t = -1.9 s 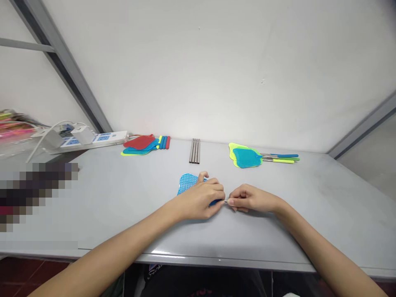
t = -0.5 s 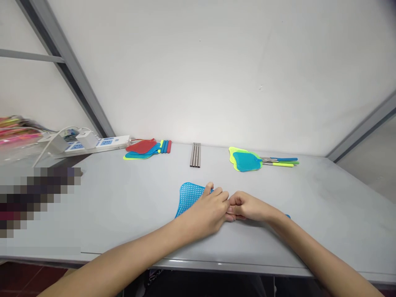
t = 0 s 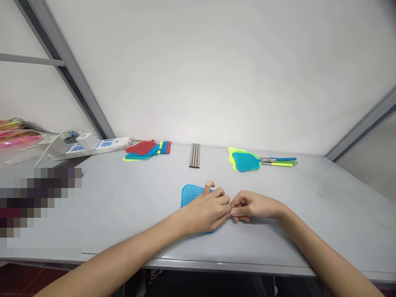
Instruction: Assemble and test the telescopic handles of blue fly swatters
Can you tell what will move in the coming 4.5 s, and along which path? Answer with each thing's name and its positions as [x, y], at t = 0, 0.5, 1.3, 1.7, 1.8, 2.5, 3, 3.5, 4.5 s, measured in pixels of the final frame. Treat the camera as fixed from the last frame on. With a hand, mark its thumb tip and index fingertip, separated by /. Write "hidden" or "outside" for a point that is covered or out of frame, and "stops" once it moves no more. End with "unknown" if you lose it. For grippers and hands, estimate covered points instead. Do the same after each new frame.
blue telescopic fly swatter: [193, 197] [195, 232] [191, 231] [187, 197] stops
left hand: [230, 214]/[228, 217] [229, 217]/[229, 223] [225, 216]/[222, 222] [222, 211]/[216, 215] [222, 210]/[216, 211] [221, 207]/[213, 212] [223, 210]/[221, 214] [227, 210]/[220, 215] [222, 205]/[213, 214]
right hand: [232, 216]/[238, 225] [232, 215]/[235, 225] [231, 214]/[237, 223] [231, 210]/[237, 219] [231, 208]/[238, 218] [228, 208]/[238, 217] stops

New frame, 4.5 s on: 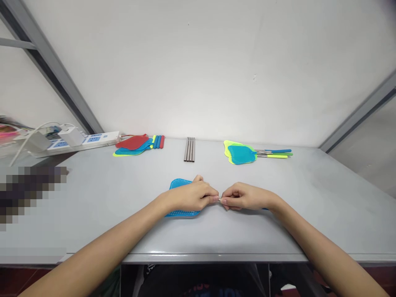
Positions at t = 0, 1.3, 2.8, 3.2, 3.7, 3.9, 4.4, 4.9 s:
blue telescopic fly swatter: [183, 190] [173, 191] [180, 181] [180, 183] [181, 192] stops
left hand: [217, 198]/[208, 207] [217, 203]/[207, 211] [215, 199]/[211, 199] [214, 198]/[208, 205] [213, 202]/[219, 207] [215, 202]/[215, 209] stops

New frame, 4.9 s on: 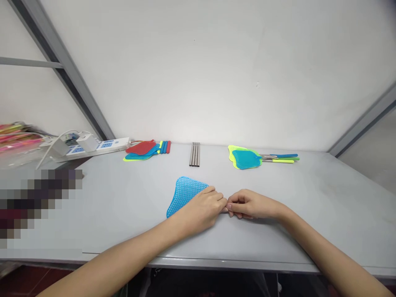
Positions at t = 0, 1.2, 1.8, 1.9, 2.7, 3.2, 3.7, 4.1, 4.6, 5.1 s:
blue telescopic fly swatter: [186, 194] [187, 194] [186, 193] [186, 193] [187, 185] [189, 181] [187, 180] [185, 179] [184, 180] [185, 176]
left hand: [225, 207]/[220, 214] [220, 208]/[219, 214] [221, 208]/[221, 214] [219, 208]/[221, 215] [218, 200]/[218, 209] [219, 195]/[219, 203] [217, 193]/[215, 202] [217, 192]/[213, 201] [218, 193]/[210, 201] [214, 191]/[215, 198]
right hand: [228, 207]/[234, 219] [228, 207]/[235, 218] [227, 207]/[235, 219] [227, 206]/[235, 218] [227, 202]/[238, 211] [229, 198]/[238, 206] [230, 196]/[239, 205] stops

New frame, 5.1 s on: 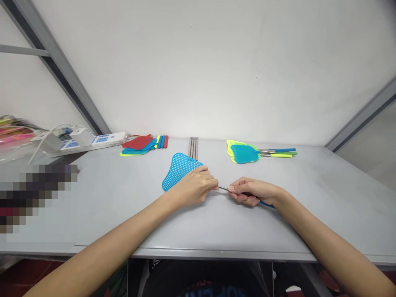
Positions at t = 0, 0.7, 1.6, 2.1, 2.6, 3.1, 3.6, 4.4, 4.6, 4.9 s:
blue telescopic fly swatter: [182, 170] [179, 169] [178, 185] [179, 178] [180, 179] [177, 179] [179, 177] [174, 171] stops
left hand: [211, 185]/[212, 192] [213, 184]/[207, 192] [217, 197]/[220, 200] [219, 190]/[218, 194] [220, 190]/[218, 195] [218, 191]/[217, 196] [218, 192]/[216, 197] [214, 186]/[208, 192] stops
right hand: [229, 191]/[239, 198] [228, 190]/[239, 197] [225, 195]/[238, 202] [225, 189]/[241, 196] [226, 190]/[243, 196] [227, 183]/[229, 201] [226, 193]/[240, 202] [226, 189]/[240, 198] stops

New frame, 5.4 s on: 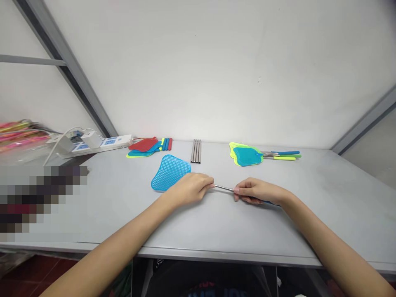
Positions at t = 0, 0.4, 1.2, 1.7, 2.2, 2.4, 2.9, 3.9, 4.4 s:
blue telescopic fly swatter: [171, 172] [165, 188] [163, 193] [167, 182] [170, 175] [169, 171] [169, 165] [169, 163] [165, 168]
left hand: [212, 186]/[208, 192] [222, 201]/[217, 204] [223, 206]/[222, 209] [227, 197]/[214, 196] [220, 193]/[213, 196] [218, 191]/[209, 194] [216, 188]/[204, 190] [212, 182]/[201, 187] [210, 184]/[197, 189]
right hand: [235, 191]/[238, 203] [231, 197]/[238, 210] [231, 202]/[238, 215] [227, 195]/[228, 208] [223, 195]/[227, 206] [220, 192]/[231, 203] [219, 190]/[230, 198] stops

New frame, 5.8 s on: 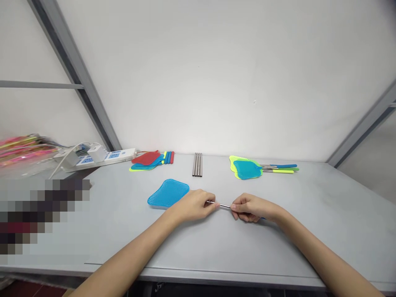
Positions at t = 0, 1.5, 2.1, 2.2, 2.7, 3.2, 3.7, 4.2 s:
blue telescopic fly swatter: [169, 193] [154, 208] [160, 192] [159, 192] [158, 194] [164, 197] [166, 200] [165, 200]
left hand: [219, 205]/[211, 211] [224, 215]/[221, 216] [220, 206]/[217, 210] [220, 206]/[217, 210] [222, 209]/[219, 214] [231, 215]/[228, 218] stops

